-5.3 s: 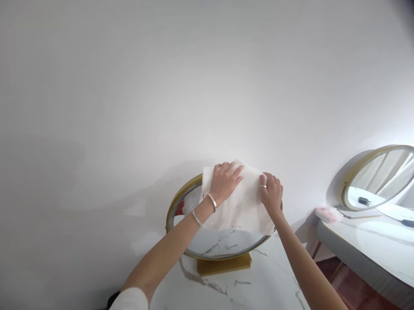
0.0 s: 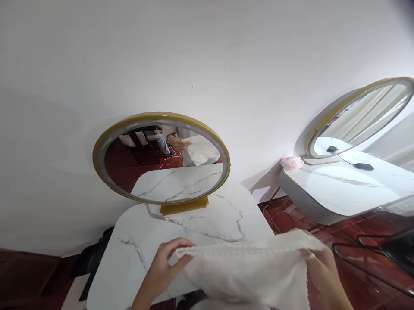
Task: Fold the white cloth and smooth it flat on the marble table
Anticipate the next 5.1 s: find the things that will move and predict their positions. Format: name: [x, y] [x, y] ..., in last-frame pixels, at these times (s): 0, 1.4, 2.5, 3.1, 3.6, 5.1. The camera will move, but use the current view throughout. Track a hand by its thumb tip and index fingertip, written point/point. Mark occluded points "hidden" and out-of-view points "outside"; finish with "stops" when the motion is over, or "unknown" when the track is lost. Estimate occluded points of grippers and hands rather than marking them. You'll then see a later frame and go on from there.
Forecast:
white cloth: [249, 271] [231, 226] [233, 215] [236, 226] [237, 210] [209, 250]
left hand: [191, 250]/[193, 246] [219, 201]/[212, 193] [221, 193]/[222, 190] [226, 244]/[223, 226] [231, 224]/[227, 209] [199, 234]/[193, 219]

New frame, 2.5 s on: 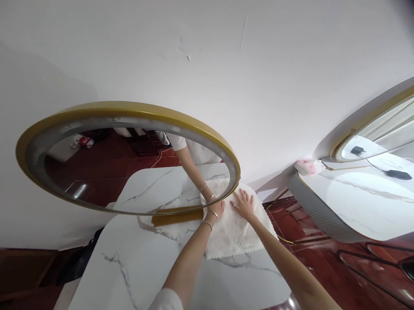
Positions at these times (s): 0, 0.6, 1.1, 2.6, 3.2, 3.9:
white cloth: [235, 226] [239, 244] [241, 223] [207, 273] [147, 279] [138, 257]
left hand: [223, 200]/[224, 196] [227, 265]/[225, 245] [234, 240]/[230, 221] [196, 252]/[189, 233] [139, 259]/[134, 241] [135, 224]/[132, 214]
right hand: [232, 201]/[233, 192] [253, 251]/[257, 233] [252, 222]/[254, 211] [213, 267]/[221, 244] [155, 266]/[167, 245] [142, 217]/[146, 207]

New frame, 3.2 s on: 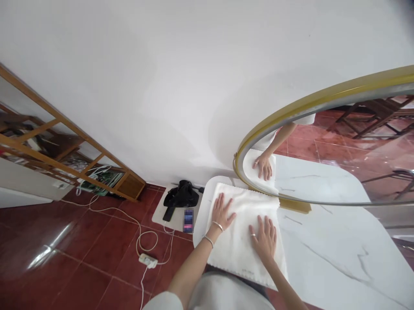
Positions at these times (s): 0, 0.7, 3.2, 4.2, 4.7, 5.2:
white cloth: [245, 232] [230, 212] [222, 214] [293, 239] [339, 228] outside
left hand: [235, 214]/[233, 199] [227, 186]/[225, 177] [216, 216]/[215, 201] [266, 223]/[270, 219] unknown
right hand: [253, 226]/[260, 215] [231, 183]/[233, 176] [226, 208]/[230, 197] unknown

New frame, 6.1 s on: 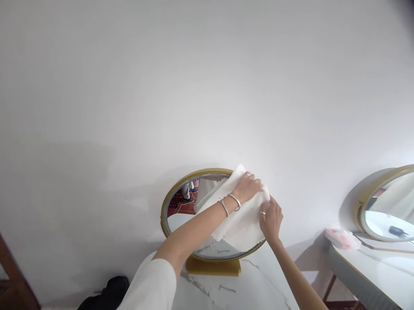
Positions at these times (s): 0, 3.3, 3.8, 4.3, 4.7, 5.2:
white cloth: [241, 214] [215, 252] [219, 205] [250, 223] [246, 257] [241, 271]
left hand: [262, 189]/[258, 188] [203, 266]/[202, 252] [209, 209]/[207, 197] [248, 230]/[248, 215] [235, 275]/[236, 256] [215, 275]/[214, 275]
right hand: [264, 204]/[268, 194] [220, 244]/[220, 243] unknown

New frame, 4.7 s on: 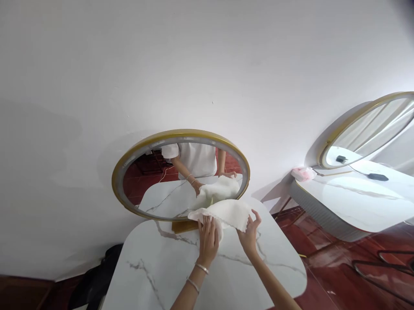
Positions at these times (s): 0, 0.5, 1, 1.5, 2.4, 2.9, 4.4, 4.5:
white cloth: [224, 214] [220, 227] [256, 267] [243, 280] [267, 268] [278, 226] [258, 254] [253, 245]
left hand: [215, 230]/[214, 216] [197, 234]/[197, 232] [194, 249]/[195, 249] [194, 239]/[200, 238] [224, 240]/[224, 237] [229, 223]/[223, 228] [234, 224]/[225, 213] [234, 216]/[225, 208]
right hand: [237, 221]/[250, 208] [244, 230]/[239, 227] [292, 255]/[286, 250] [294, 249]/[288, 246] [311, 274]/[311, 275] [317, 205]/[307, 204] [246, 221]/[244, 211] [244, 214]/[242, 204]

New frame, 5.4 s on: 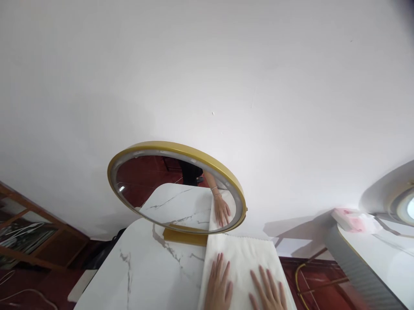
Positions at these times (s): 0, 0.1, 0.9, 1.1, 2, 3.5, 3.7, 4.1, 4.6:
white cloth: [242, 276] [243, 272] [246, 306] [248, 296] outside [143, 301] [142, 299] [141, 277] [147, 259]
left hand: [228, 283]/[229, 264] [229, 265]/[231, 249] outside/[232, 303] outside/[236, 280] outside/[241, 309] [147, 259]/[148, 241] [141, 260]/[146, 244] [143, 248]/[145, 234] [148, 228]/[151, 218]
right hand: [252, 298]/[253, 277] [250, 278]/[250, 258] outside/[264, 303] [255, 302]/[261, 276] outside/[273, 305] [153, 281]/[162, 260] [150, 282]/[161, 261] [149, 260]/[154, 242] [158, 226]/[167, 218]

